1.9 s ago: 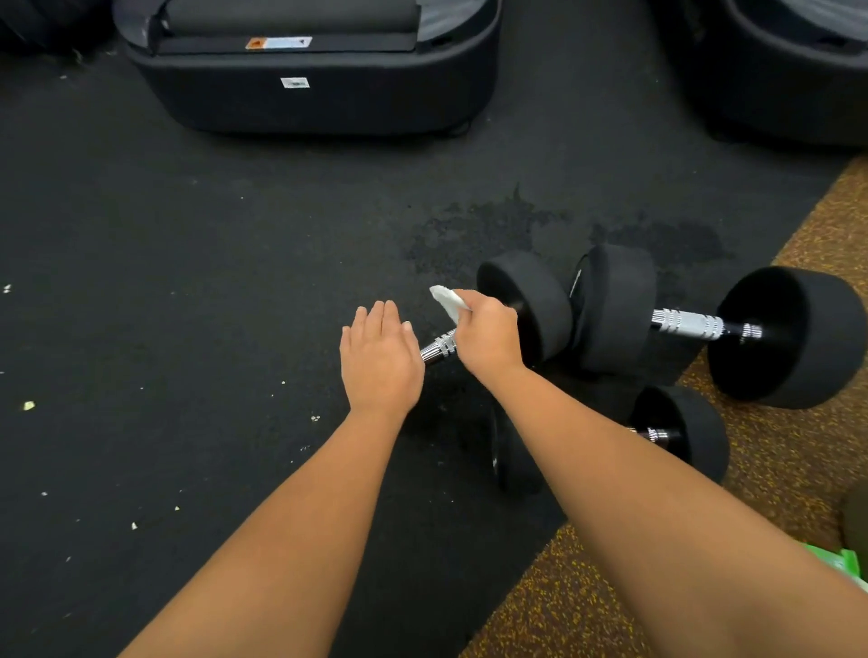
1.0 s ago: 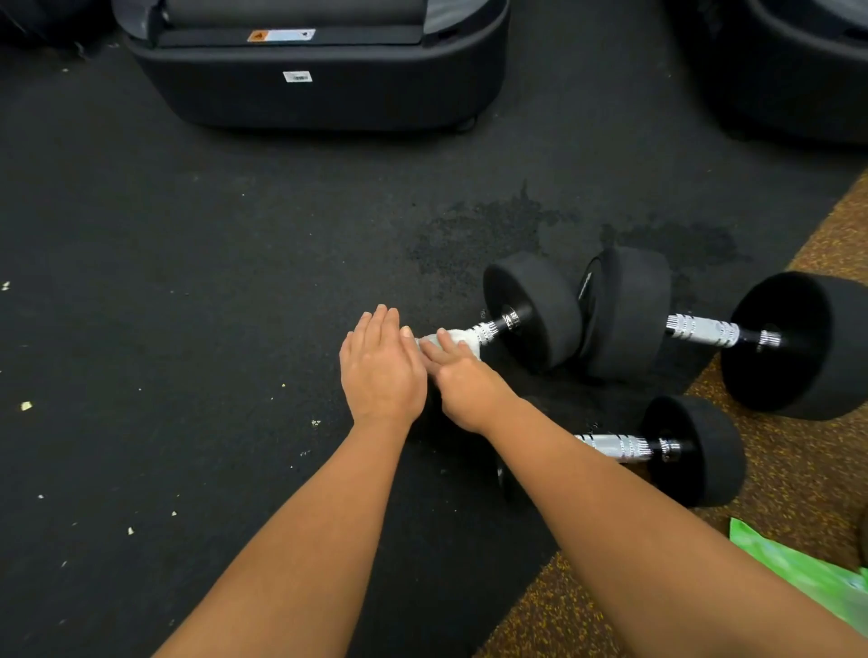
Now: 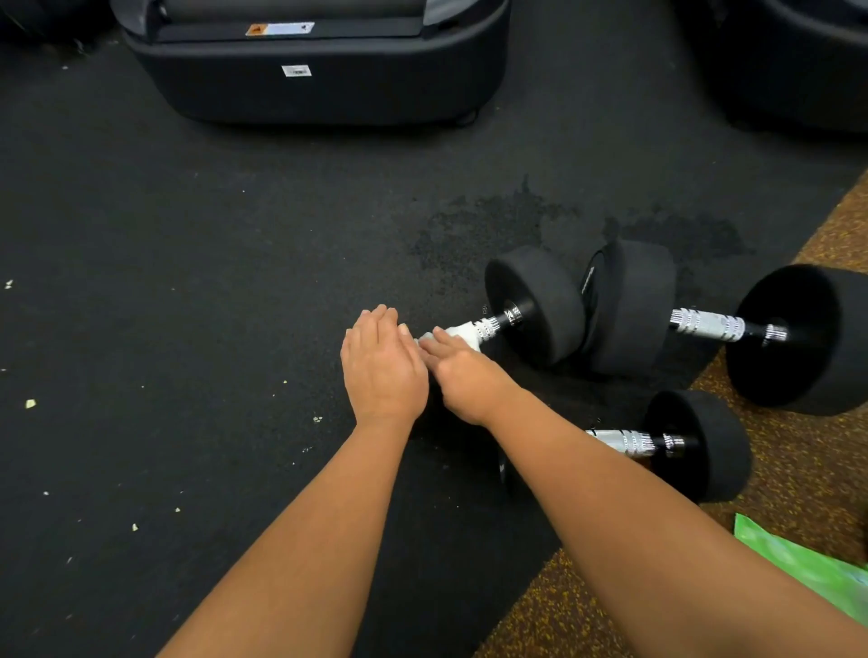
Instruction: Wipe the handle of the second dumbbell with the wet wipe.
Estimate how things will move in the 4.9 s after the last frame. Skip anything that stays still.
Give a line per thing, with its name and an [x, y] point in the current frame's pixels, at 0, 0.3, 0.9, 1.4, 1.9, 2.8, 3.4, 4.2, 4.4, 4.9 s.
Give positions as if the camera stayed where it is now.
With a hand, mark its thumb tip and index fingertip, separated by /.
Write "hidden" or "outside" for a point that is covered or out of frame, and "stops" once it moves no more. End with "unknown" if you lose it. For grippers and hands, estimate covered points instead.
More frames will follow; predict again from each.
right hand: [441, 378]/[412, 342] [446, 362]/[429, 344] [448, 365]/[427, 353] [444, 373]/[415, 344] [441, 378]/[413, 349] [449, 376]/[417, 341] [459, 382]/[419, 350] [448, 362]/[422, 353] [459, 376]/[422, 360] [464, 374]/[418, 355]

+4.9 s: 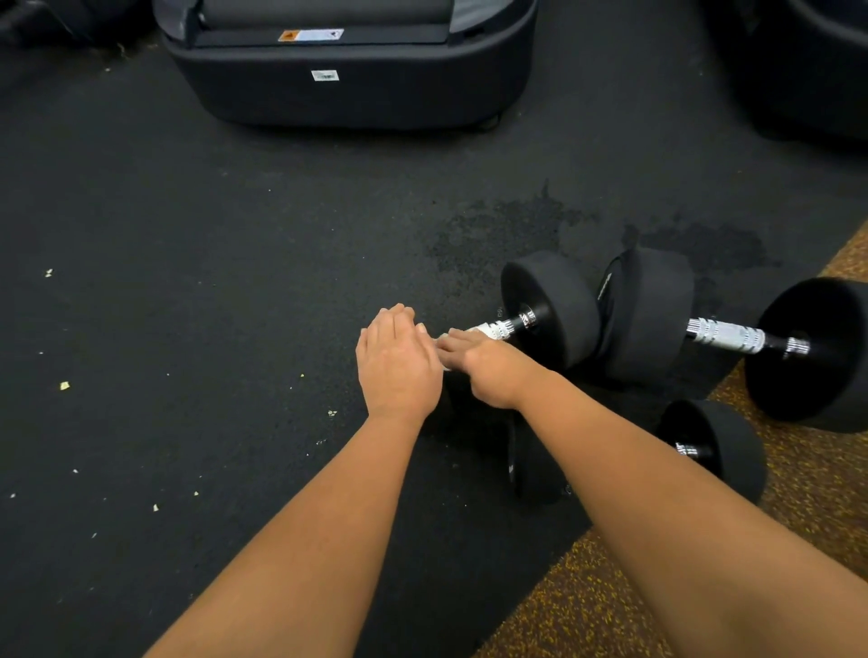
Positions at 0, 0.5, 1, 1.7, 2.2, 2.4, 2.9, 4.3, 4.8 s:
white wet wipe: [480, 332] [462, 341] [459, 344] [465, 339] [450, 342] [478, 326] [454, 345] [507, 308] [511, 304]
left hand: [415, 330]/[408, 319] [415, 330]/[406, 317] [415, 329]/[407, 318] [416, 329]/[407, 318] [415, 328]/[406, 314] [415, 328]/[406, 314] [415, 327]/[406, 314] [511, 305]/[500, 311] [494, 318]/[496, 300]
right hand: [477, 375]/[432, 354] [471, 382]/[430, 358] [477, 380]/[440, 362] [495, 364]/[455, 350] [479, 365]/[448, 357] [456, 358]/[445, 357] [477, 377]/[447, 360] [537, 290]/[521, 278] [547, 303]/[549, 258]

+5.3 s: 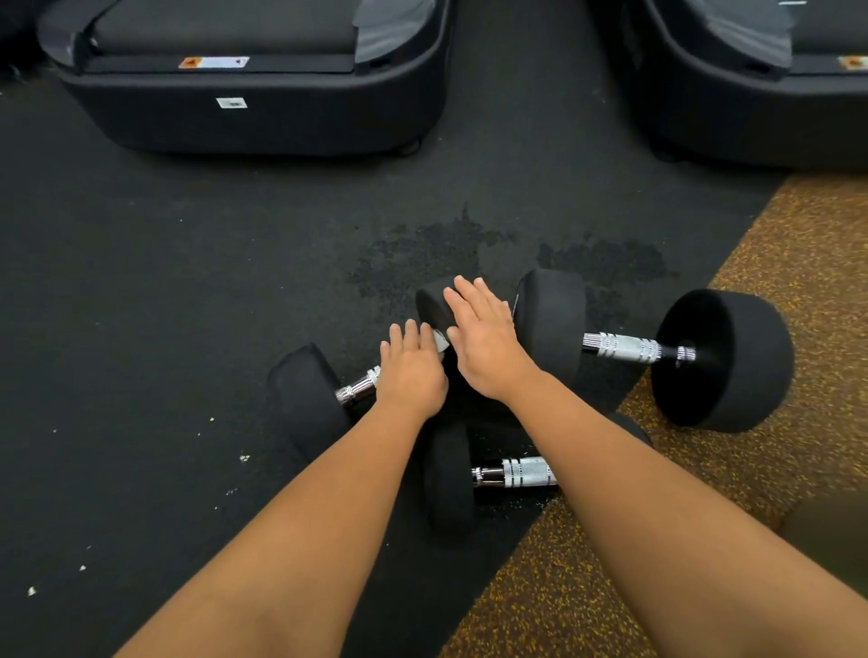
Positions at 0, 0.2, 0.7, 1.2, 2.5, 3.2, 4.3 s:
white wet wipe: [438, 341] [439, 339] [439, 341] hidden hidden hidden [417, 347]
left hand: [434, 362]/[421, 320] [435, 362]/[426, 328] [437, 360]/[431, 348] [420, 372]/[418, 353] [413, 357]/[409, 353] [415, 358]/[409, 353] [420, 388]/[431, 338]

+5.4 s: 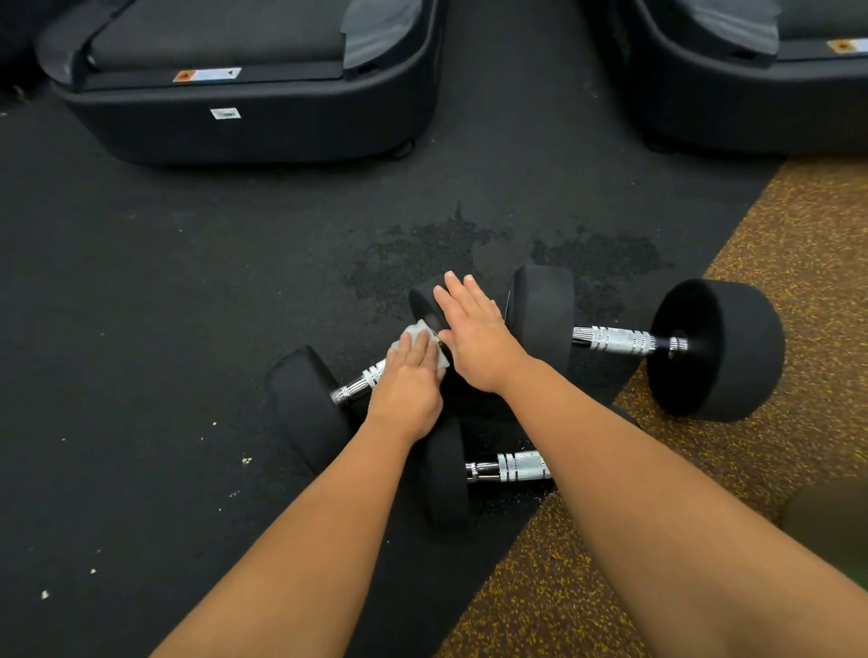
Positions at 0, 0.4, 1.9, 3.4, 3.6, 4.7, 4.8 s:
white wet wipe: [422, 341] [417, 343] [427, 344] [424, 342] [409, 346] [424, 320] [439, 327]
left hand: [436, 367]/[431, 335] [421, 356]/[419, 354] [427, 363]/[429, 348] [433, 362]/[431, 343] [420, 379]/[416, 338] [418, 323]/[413, 330] [428, 321]/[423, 327]
right hand: [444, 329]/[441, 285] [445, 328]/[442, 284] [448, 330]/[443, 284] [456, 339]/[445, 286] [455, 339]/[445, 285] [456, 349]/[455, 296] [459, 344]/[463, 289]

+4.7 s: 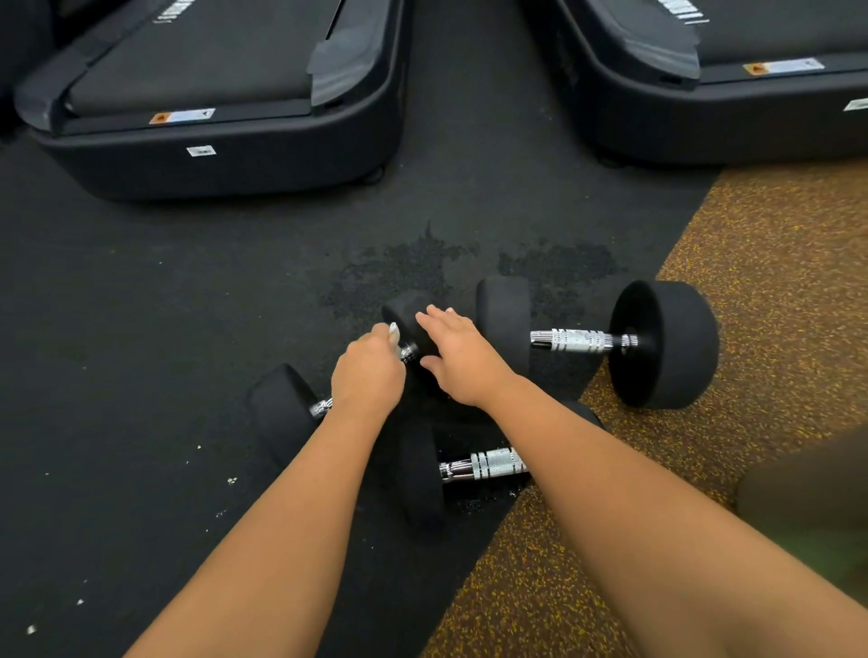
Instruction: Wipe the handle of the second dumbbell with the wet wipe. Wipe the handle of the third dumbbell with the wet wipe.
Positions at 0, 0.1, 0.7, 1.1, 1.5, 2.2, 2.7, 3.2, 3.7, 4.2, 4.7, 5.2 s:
white wet wipe: [393, 332] [406, 338] [487, 293] [525, 280] [559, 274] [565, 301] [551, 315] [542, 329] stops
left hand: [388, 335]/[384, 342] [396, 333]/[393, 339] [490, 266]/[480, 254] [515, 272]/[515, 257] [538, 249]/[559, 251] [526, 283]/[537, 278] [535, 303]/[516, 278] [538, 294]/[517, 279] [534, 296]/[518, 268] stops
right hand: [425, 357]/[421, 308] [426, 352]/[427, 301] [484, 301]/[496, 301] [541, 287]/[549, 266] [533, 318]/[561, 269] [593, 303]/[578, 286] [569, 326]/[562, 329] [548, 351]/[542, 332] [547, 350]/[539, 331] [559, 356]/[543, 339] stops

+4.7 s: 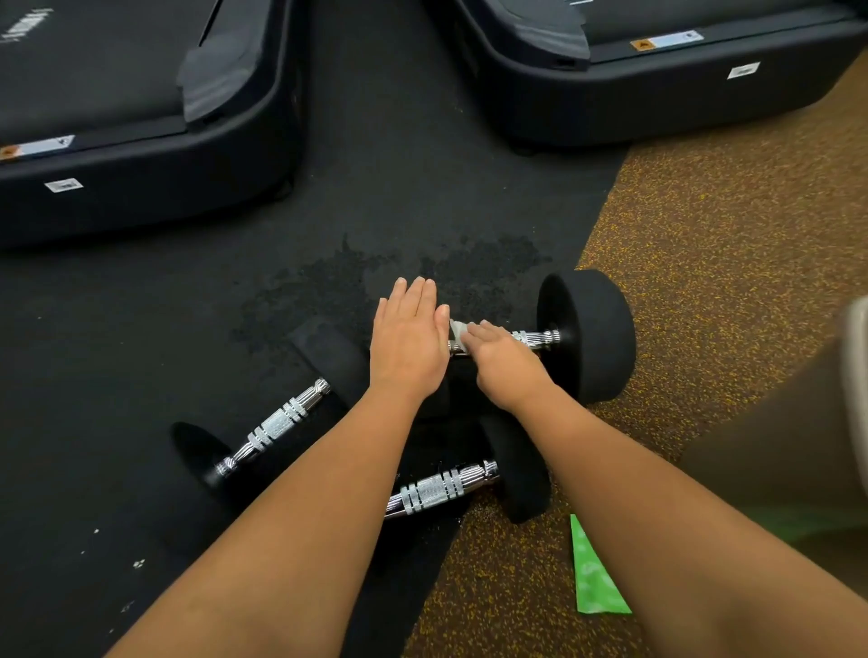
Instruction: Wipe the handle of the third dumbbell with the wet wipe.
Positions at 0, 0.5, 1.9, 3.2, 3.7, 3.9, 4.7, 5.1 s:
right hand: [482, 360]/[464, 337] [477, 359]/[465, 343] [493, 377]/[462, 352] [468, 363]/[452, 351] [470, 360]/[455, 349] [483, 351]/[472, 340] [466, 350]/[458, 341] [473, 351]/[467, 340]

